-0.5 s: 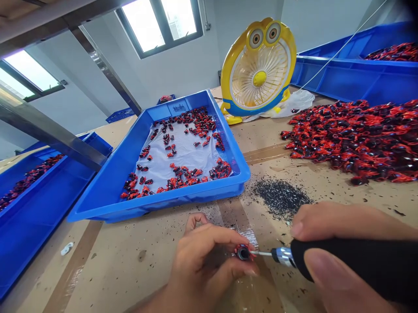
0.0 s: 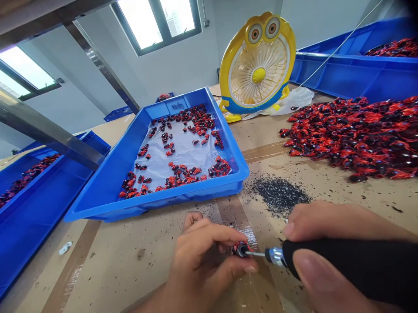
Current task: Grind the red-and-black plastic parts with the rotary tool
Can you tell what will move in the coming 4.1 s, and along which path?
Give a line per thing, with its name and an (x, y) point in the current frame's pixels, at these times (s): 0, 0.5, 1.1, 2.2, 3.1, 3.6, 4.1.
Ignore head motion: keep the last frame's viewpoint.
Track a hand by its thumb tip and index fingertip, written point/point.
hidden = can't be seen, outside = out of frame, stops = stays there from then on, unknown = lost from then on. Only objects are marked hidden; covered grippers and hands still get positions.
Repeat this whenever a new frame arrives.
black rotary tool: (346, 264) (340, 260) (334, 256) hidden hidden (351, 248) (353, 249)
red-and-black plastic part: (240, 250) (240, 248) (240, 246) (240, 249) (233, 239) stops
left hand: (267, 257)/(247, 245) (263, 248)/(247, 243) (261, 249)/(244, 244) (252, 259)/(247, 243) (254, 246)/(236, 237) (254, 247)/(242, 238) (257, 251)/(243, 236)

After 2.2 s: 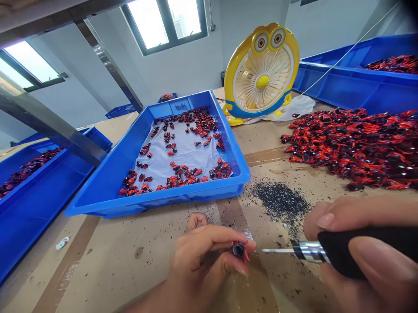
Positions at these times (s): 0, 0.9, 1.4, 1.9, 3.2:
red-and-black plastic part: (240, 250) (233, 240) (235, 240) (236, 239) (241, 247)
left hand: (252, 260)/(247, 244) (254, 247)/(236, 238) (255, 249)/(242, 240) (257, 252)/(242, 237) (259, 250)/(247, 243)

